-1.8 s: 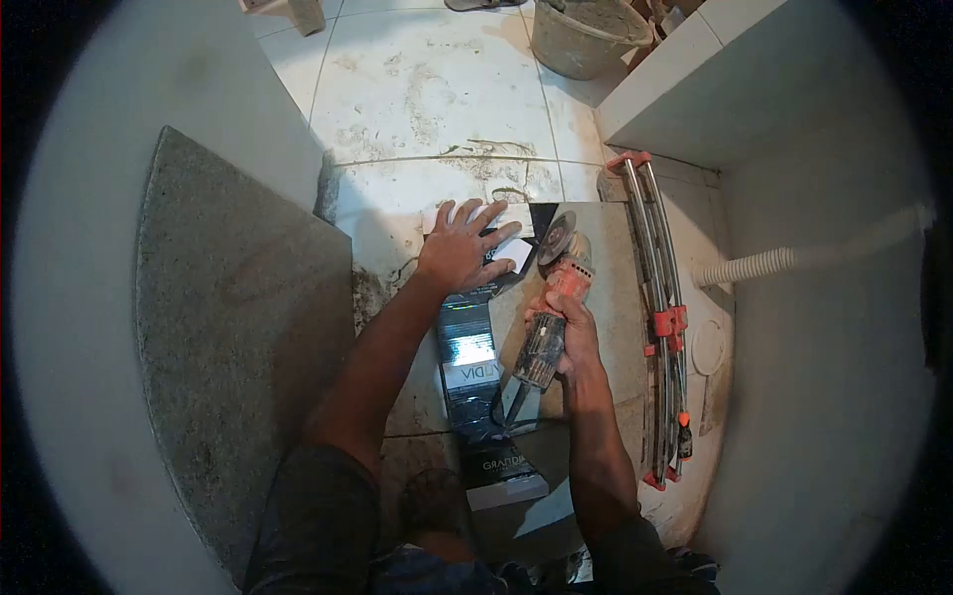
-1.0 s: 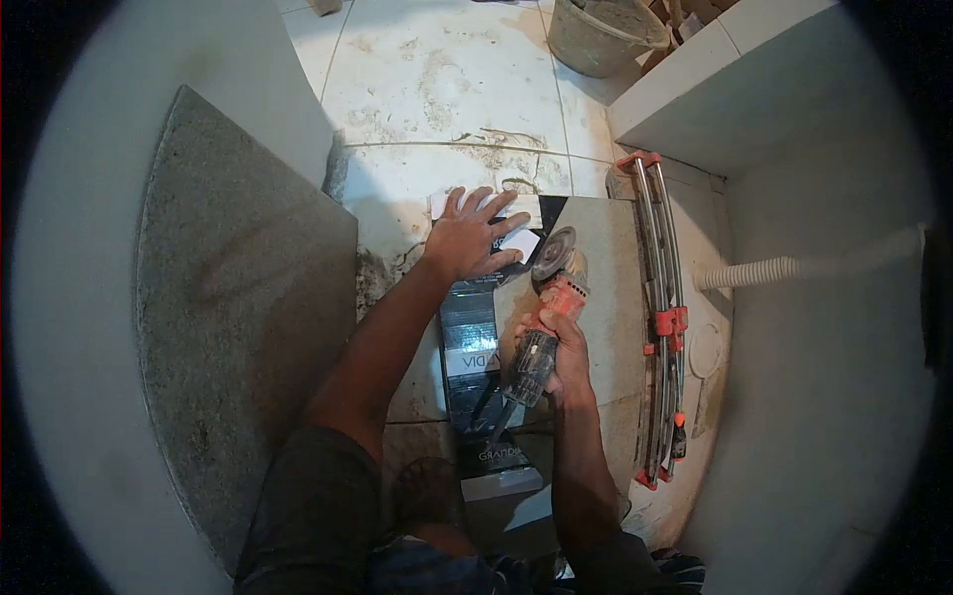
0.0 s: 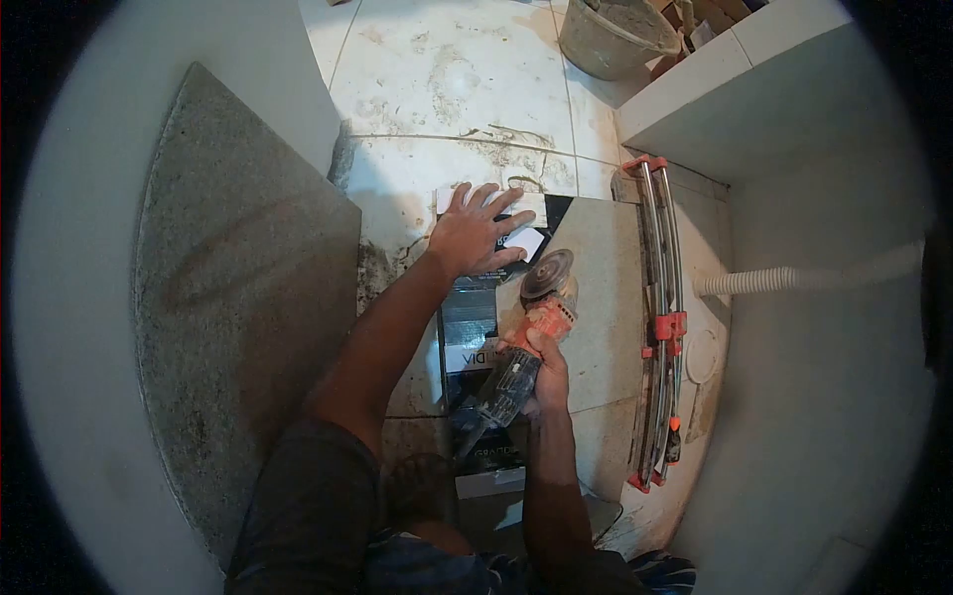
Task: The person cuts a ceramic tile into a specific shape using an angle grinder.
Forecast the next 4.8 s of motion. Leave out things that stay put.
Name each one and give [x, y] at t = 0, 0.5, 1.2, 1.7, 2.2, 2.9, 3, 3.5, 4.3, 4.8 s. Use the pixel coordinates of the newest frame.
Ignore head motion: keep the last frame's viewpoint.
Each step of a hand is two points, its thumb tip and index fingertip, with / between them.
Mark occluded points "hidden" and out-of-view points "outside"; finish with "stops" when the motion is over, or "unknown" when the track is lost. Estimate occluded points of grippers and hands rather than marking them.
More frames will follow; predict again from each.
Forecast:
red and black angle grinder: [533, 336] [531, 339] [530, 333] [518, 343] [510, 344] [500, 352] [499, 353] [550, 362] stops
right hand: [536, 331]/[517, 331] [539, 331]/[516, 331] [544, 324]/[515, 325] [531, 332]/[502, 333] [528, 335]/[497, 333] [516, 344]/[483, 342] [516, 347]/[482, 345] [557, 370]/[533, 360] [541, 370]/[531, 352] [541, 371]/[529, 353]

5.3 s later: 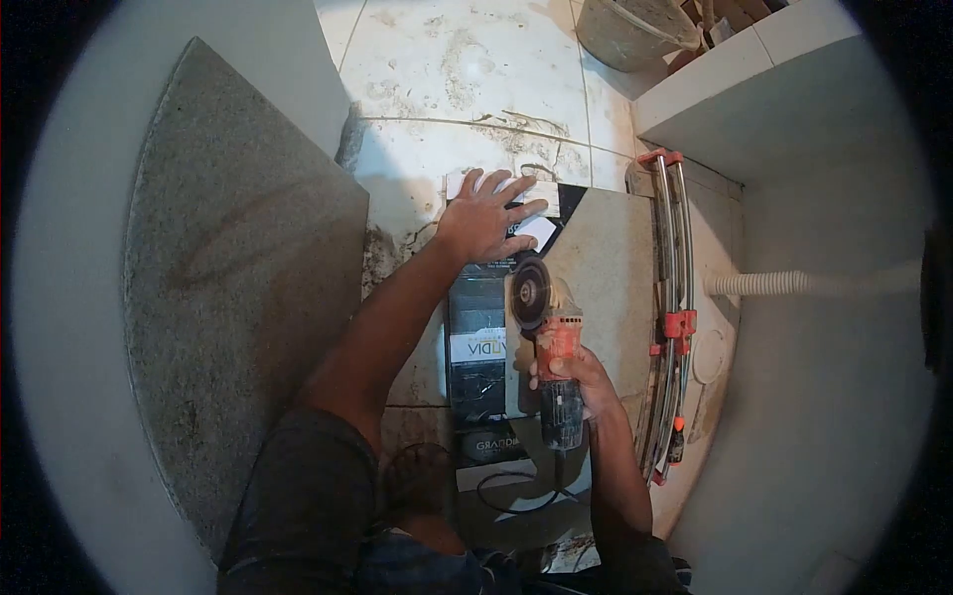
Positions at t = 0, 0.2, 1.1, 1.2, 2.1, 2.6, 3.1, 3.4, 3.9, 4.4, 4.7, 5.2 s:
red and black angle grinder: [557, 353] [558, 355] [537, 357] [537, 358] [534, 355] [555, 360] [558, 355] [555, 353] [557, 348] [557, 348] [557, 349] [541, 356]
right hand: [556, 365]/[541, 345] [563, 362]/[540, 350] [552, 357]/[520, 352] [552, 358]/[519, 353] [547, 355]/[517, 349] [567, 362]/[538, 355] [567, 358]/[545, 348] [560, 356]/[540, 345] [558, 356]/[541, 344] [557, 354]/[541, 338] [565, 353]/[540, 343] [563, 356]/[524, 349]

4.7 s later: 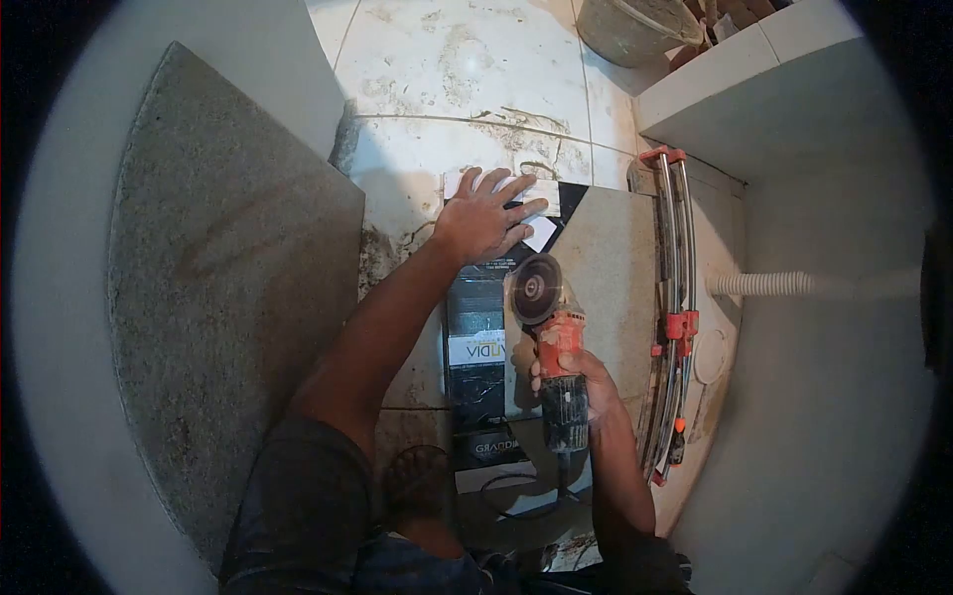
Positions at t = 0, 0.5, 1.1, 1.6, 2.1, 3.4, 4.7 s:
red and black angle grinder: [560, 353] [543, 361] [533, 359] [534, 357] [533, 354] [558, 354] [578, 365]
right hand: [568, 357]/[542, 346] [566, 360]/[526, 353] [552, 357]/[513, 348] [553, 352]/[515, 345] [555, 347]/[516, 343] [564, 358]/[540, 351] [587, 376]/[560, 361]

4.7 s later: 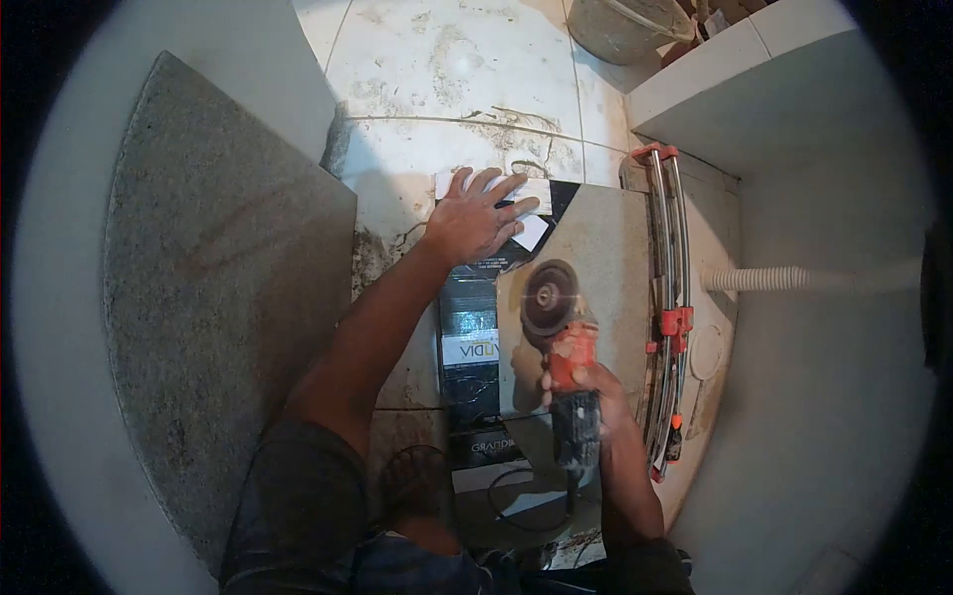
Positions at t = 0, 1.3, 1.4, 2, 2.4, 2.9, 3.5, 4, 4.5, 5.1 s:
red and black angle grinder: [570, 361] [701, 465] [700, 467] [670, 476] [605, 469] [581, 461] [583, 468] [588, 474] [586, 473] [581, 471]
left hand: [518, 227]/[534, 201] [582, 507]/[598, 462] [611, 577]/[630, 517] outside [445, 459]/[437, 455] [478, 370]/[449, 356] [481, 382]/[466, 376] [474, 371]/[432, 328] [478, 380]/[442, 337] [481, 383]/[445, 337]
right hand: [579, 372]/[552, 358] [716, 475]/[688, 447] [716, 475]/[688, 451] [675, 479]/[661, 465] [597, 482]/[591, 461] [579, 472]/[571, 444] [581, 481]/[572, 455] [588, 487]/[576, 460] [586, 485]/[576, 460] [579, 482]/[570, 460]

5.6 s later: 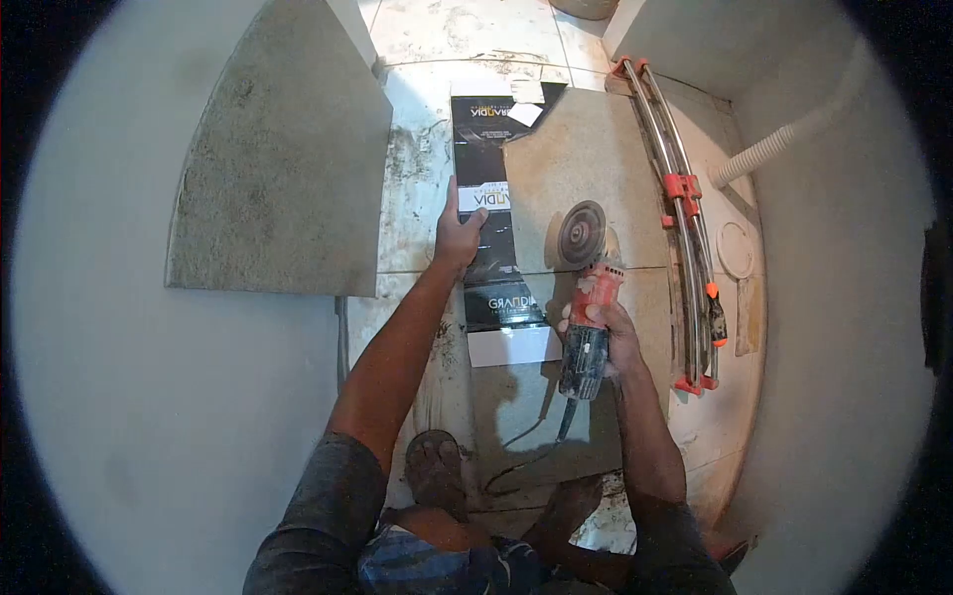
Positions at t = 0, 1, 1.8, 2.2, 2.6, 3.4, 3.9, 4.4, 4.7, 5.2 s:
red and black angle grinder: [593, 302] [568, 306] [564, 297] [562, 290] [559, 263] [549, 197] [557, 235] [566, 285] [570, 296] [579, 295]
right hand: [592, 310]/[578, 295] [563, 317]/[556, 315] [558, 307]/[552, 307] [553, 300]/[548, 294] [549, 269]/[543, 266] [537, 197]/[531, 197] [548, 237]/[542, 239] [560, 287]/[553, 290] [567, 303]/[558, 307] [575, 303]/[564, 305]

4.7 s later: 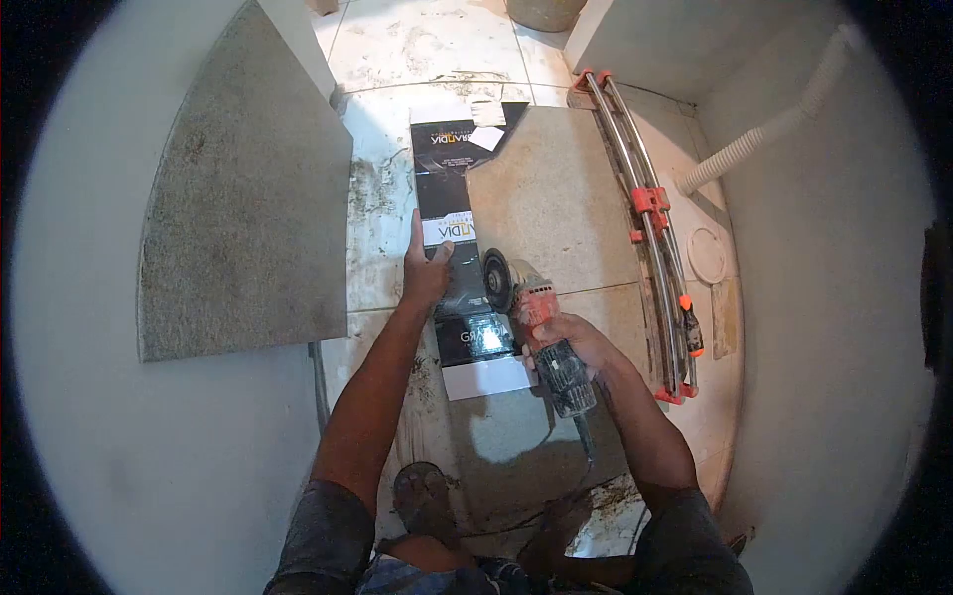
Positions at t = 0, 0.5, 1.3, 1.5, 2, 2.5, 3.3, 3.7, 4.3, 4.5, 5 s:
red and black angle grinder: [542, 326] [551, 323] [564, 337] [566, 337] [571, 344] [596, 344] [627, 349] [703, 380] [667, 386] [642, 383] [587, 365]
left hand: [449, 244]/[417, 210] [448, 244]/[417, 209] [450, 245]/[417, 213] [451, 244]/[417, 210] [450, 243]/[417, 211] [449, 245]/[414, 214] [462, 314]/[422, 278] stops
right hand: [539, 334]/[530, 337] [547, 333]/[537, 333] [558, 347]/[550, 345] [563, 347]/[552, 345] [569, 357]/[558, 351] [600, 359]/[583, 351] [633, 368]/[608, 343] [709, 400]/[689, 376] [671, 402]/[654, 376] [651, 399]/[636, 368] [587, 386]/[572, 369]

